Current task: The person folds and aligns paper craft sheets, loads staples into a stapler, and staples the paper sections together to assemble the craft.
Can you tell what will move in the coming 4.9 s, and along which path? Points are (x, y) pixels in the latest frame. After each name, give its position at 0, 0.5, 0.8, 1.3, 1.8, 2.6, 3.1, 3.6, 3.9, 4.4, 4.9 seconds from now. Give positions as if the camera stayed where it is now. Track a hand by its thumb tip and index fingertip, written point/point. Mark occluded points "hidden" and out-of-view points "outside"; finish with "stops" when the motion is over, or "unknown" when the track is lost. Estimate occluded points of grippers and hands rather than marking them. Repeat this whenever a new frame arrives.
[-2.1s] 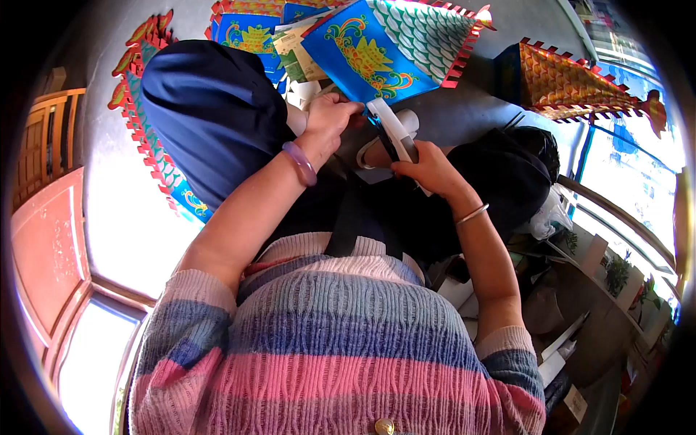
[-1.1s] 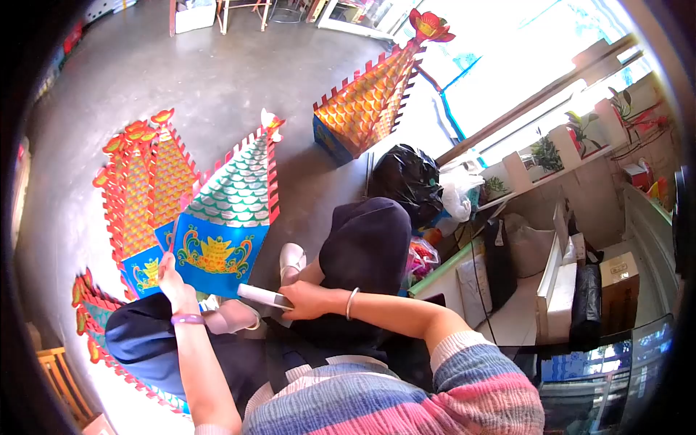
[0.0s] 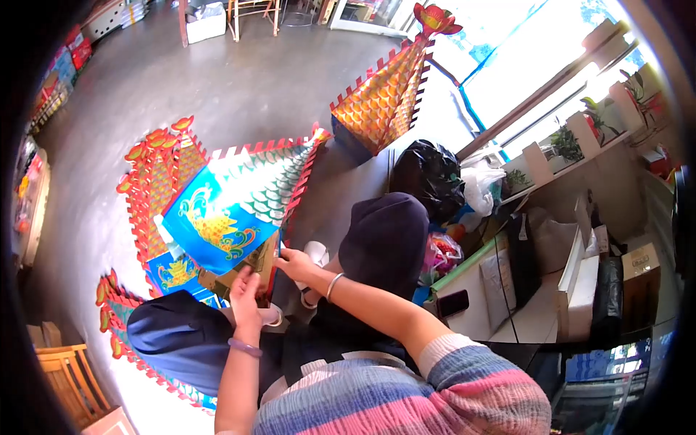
blue paper pagoda with green-silver scaled roof: (237, 207) (235, 217) (247, 231) (244, 235) (244, 239) (239, 245) (235, 247) (238, 246) (237, 243) (211, 212) (235, 237)
white stapler: (294, 272) (300, 279) (297, 282) (292, 284) (292, 283) (291, 295) (285, 298) (288, 298) (288, 300) (291, 271) (295, 278)
left hand: (253, 276)/(251, 270) (224, 265)/(227, 268) (255, 286)/(252, 286) (255, 295)/(256, 297) (258, 297)/(259, 298) (257, 296)/(256, 299) (258, 296)/(256, 299) (257, 294)/(258, 299) (199, 261)/(199, 263) (225, 230)/(223, 227) (265, 285)/(263, 285)
right hand: (273, 259)/(277, 259) (276, 262)/(283, 262) (276, 259)/(273, 261) (275, 263)/(272, 267) (275, 262)/(274, 265) (306, 315)/(304, 301) (299, 316)/(299, 302) (305, 314)/(306, 301) (305, 316)/(305, 304) (296, 289)/(281, 272) (271, 260)/(274, 260)

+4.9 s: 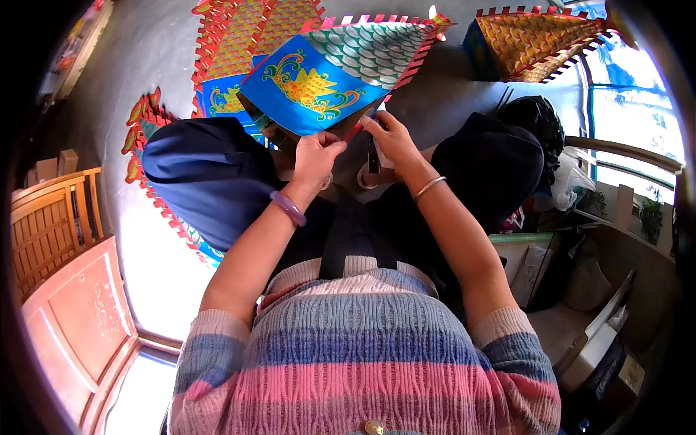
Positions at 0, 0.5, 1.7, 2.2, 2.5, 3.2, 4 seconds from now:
blue paper pagoda with green-silver scaled roof: (332, 74) (338, 74) (336, 89) (335, 89) (334, 91) (337, 90) (318, 30)
white stapler: (380, 150) (379, 155) (381, 161) (370, 172) (363, 172) (361, 176) (396, 144)
left hand: (343, 143)/(340, 141) (328, 132)/(324, 128) (321, 150)/(319, 155) (322, 151)/(318, 157) (323, 151)/(318, 157) (324, 149)/(320, 156) (340, 82)/(339, 77)
right hand: (364, 117)/(365, 120) (364, 124)/(363, 123) (363, 140)/(368, 134) (373, 202)/(380, 188) (365, 200)/(378, 187) (364, 204)/(374, 193) (386, 147)/(379, 133)

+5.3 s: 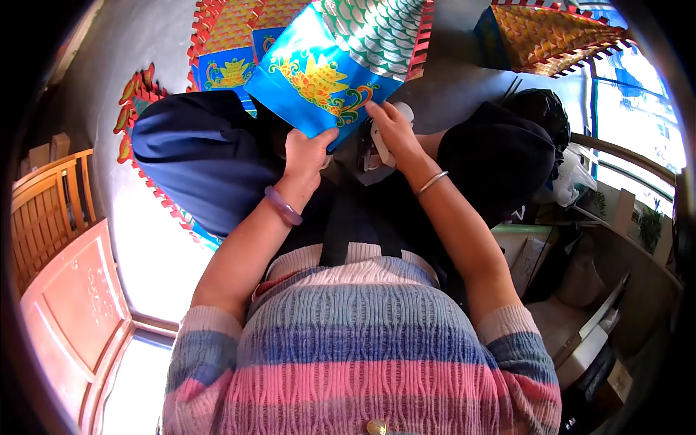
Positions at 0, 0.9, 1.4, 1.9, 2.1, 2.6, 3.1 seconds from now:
white stapler: (382, 141) (381, 146) (412, 143) (376, 162) (370, 161) stops
left hand: (338, 131)/(335, 121) (332, 141)/(329, 140) stops
right hand: (369, 105)/(363, 108) (369, 111)/(363, 117) (398, 157)/(409, 134) (376, 189)/(388, 174) (372, 189)/(384, 172) stops

